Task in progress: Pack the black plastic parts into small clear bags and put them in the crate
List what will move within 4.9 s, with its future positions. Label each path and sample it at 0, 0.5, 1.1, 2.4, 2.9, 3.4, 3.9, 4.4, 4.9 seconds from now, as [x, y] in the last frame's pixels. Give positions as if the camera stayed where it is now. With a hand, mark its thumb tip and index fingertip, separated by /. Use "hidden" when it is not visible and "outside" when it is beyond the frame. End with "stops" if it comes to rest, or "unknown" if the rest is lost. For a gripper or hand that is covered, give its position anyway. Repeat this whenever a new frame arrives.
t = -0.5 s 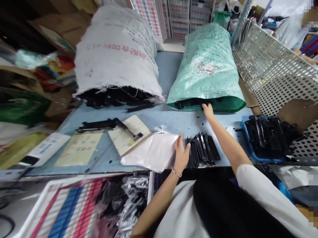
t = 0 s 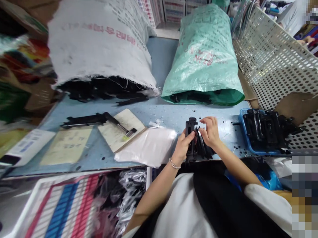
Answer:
black plastic part: [190, 136] [180, 137] [185, 147] hidden hidden hidden hidden hidden hidden
set of black plastic parts: hidden hidden hidden hidden [180, 149] [184, 136] [173, 134] [178, 135] [180, 152]
left hand: [195, 131]/[194, 132] [179, 130]/[180, 130] [186, 138]/[182, 130] unknown
right hand: [198, 130]/[197, 124] [182, 155]/[184, 151] [205, 103]/[206, 104] [201, 139]/[197, 136] [186, 166]/[185, 149] [187, 145]/[185, 142] [181, 140]/[178, 142] [185, 140]/[181, 142] [192, 151]/[183, 161]

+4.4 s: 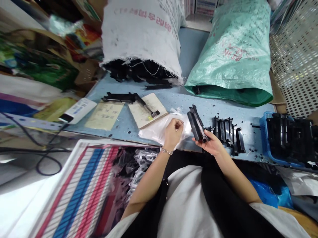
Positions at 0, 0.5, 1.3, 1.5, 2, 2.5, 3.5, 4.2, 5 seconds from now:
set of black plastic parts: [197, 124] [197, 140] hidden hidden hidden hidden hidden hidden hidden
set of black plastic parts: [209, 130] [209, 130] [207, 142] [206, 143] [200, 128] [196, 124] [205, 135] [190, 130] hidden
small clear plastic bag: [179, 128] [184, 129] [121, 162] hidden hidden hidden hidden hidden hidden
small clear plastic bag: hidden hidden hidden [173, 130] [178, 130] [177, 130] [180, 130] [189, 129] hidden
left hand: [182, 126]/[181, 127] [182, 133]/[187, 119] [125, 156]/[125, 154] [137, 143]/[134, 143] [178, 131]/[178, 134] [178, 131]/[174, 130] [175, 134]/[181, 125] [188, 154]/[198, 142] [158, 138]/[157, 137]
right hand: [203, 130]/[199, 132] [208, 142]/[199, 149] [209, 133]/[202, 133] [212, 133]/[205, 132] [201, 138]/[197, 139] [195, 134]/[195, 136] [202, 145]/[199, 148] [192, 144]/[190, 142] [217, 136]/[221, 129]

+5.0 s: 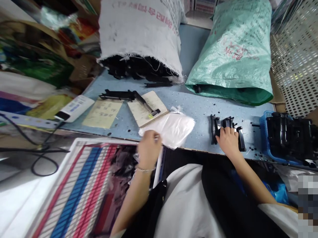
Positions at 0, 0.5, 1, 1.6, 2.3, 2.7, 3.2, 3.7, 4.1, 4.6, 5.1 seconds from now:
set of black plastic parts: [218, 130] [197, 125] [191, 125] [197, 125] [198, 135] [171, 151] hidden hidden hidden hidden hidden
set of black plastic parts: [230, 126] [230, 126] [230, 126] [230, 126] [230, 126] [230, 126] [221, 131] [205, 122] [197, 123] [206, 139] [183, 130]
small clear plastic bag: [175, 130] [178, 127] [176, 127] [179, 128] [181, 127] [166, 152] hidden hidden hidden hidden hidden
left hand: [159, 137]/[158, 136] [182, 130]/[181, 133] [182, 130]/[182, 132] [180, 130]/[180, 131] [184, 141]/[191, 129] [167, 165]/[170, 153] [165, 138]/[163, 139] [184, 133]/[183, 133] [181, 129]/[181, 131] [176, 132]/[181, 124] [187, 151]/[196, 138]
right hand: [218, 135]/[221, 128] [199, 134]/[197, 134] [195, 134]/[194, 135] [196, 134]/[197, 135] [198, 141]/[196, 143] [204, 142]/[199, 137] [224, 123]/[216, 122] [207, 130]/[204, 128] [196, 133]/[192, 134] [204, 147]/[203, 149] [188, 143]/[187, 143]

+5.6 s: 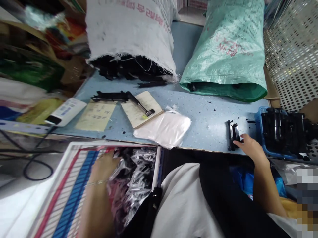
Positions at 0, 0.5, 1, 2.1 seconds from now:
set of black plastic parts: [234, 136] [207, 127] [190, 123] [186, 126]
left hand: [124, 154]/[121, 156] [180, 129]/[180, 132] [177, 129]/[176, 131] [170, 132]/[172, 129]
right hand: [236, 140]/[241, 135] [208, 135]/[208, 135] [193, 132]/[190, 131] [190, 134]/[190, 133]

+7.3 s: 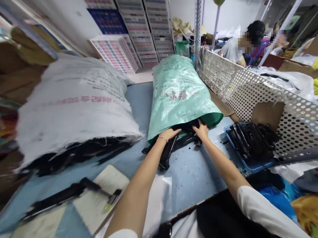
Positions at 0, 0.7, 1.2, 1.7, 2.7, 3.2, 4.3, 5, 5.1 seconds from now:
black plastic part: [167, 152] [152, 165] stops
bunch of black plastic parts: [186, 138] [174, 151] stops
black plastic part: hidden [182, 177] [190, 189] [189, 184] [206, 195] stops
black plastic part: hidden [202, 140] [202, 140] [202, 140] [194, 172] hidden hidden hidden hidden
black plastic part: hidden hidden hidden hidden hidden hidden [176, 175] [188, 180] [188, 182]
left hand: [180, 129]/[174, 130] [187, 170]/[181, 158] [192, 178]/[183, 161] [189, 173]/[192, 171] [200, 171]/[196, 164] [179, 171]/[174, 166] [177, 170]/[179, 163] [185, 172]/[182, 165] [182, 170]/[179, 163]
right hand: [193, 126]/[199, 119] [191, 161]/[187, 152] [197, 162]/[195, 167] [193, 196]/[196, 190] [200, 153]/[200, 157] [185, 167]/[183, 168] [179, 157]/[181, 157] [190, 135]/[191, 132] [191, 139]/[191, 137]

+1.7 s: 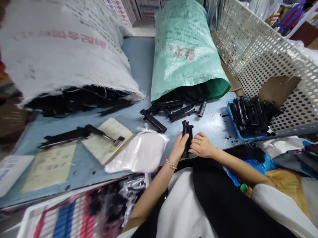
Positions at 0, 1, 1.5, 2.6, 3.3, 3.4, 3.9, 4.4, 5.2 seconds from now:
black plastic part: [186, 138] [202, 141] [202, 141] [202, 141] [202, 141] [202, 141] hidden hidden hidden
black plastic part: [202, 107] [192, 129] hidden hidden hidden hidden hidden hidden hidden
black plastic part: hidden hidden hidden [175, 129] [184, 140] [184, 141] hidden hidden hidden
black plastic part: hidden hidden hidden hidden [187, 99] [190, 100] [184, 126] [168, 131] hidden
left hand: [187, 134]/[189, 134] [198, 129]/[194, 125] [177, 131]/[173, 128] [177, 125]/[178, 122] [183, 134]/[180, 129] [180, 131]/[178, 125] [188, 126]/[181, 117] [165, 122]/[169, 123] [175, 123]/[173, 116]
right hand: [188, 151]/[191, 149] [201, 114]/[199, 120] [184, 128]/[181, 129] [180, 115]/[182, 118] [192, 103]/[193, 101] [192, 106]/[193, 105] [191, 113]/[194, 119] [174, 145]/[180, 144] [185, 124]/[185, 130]

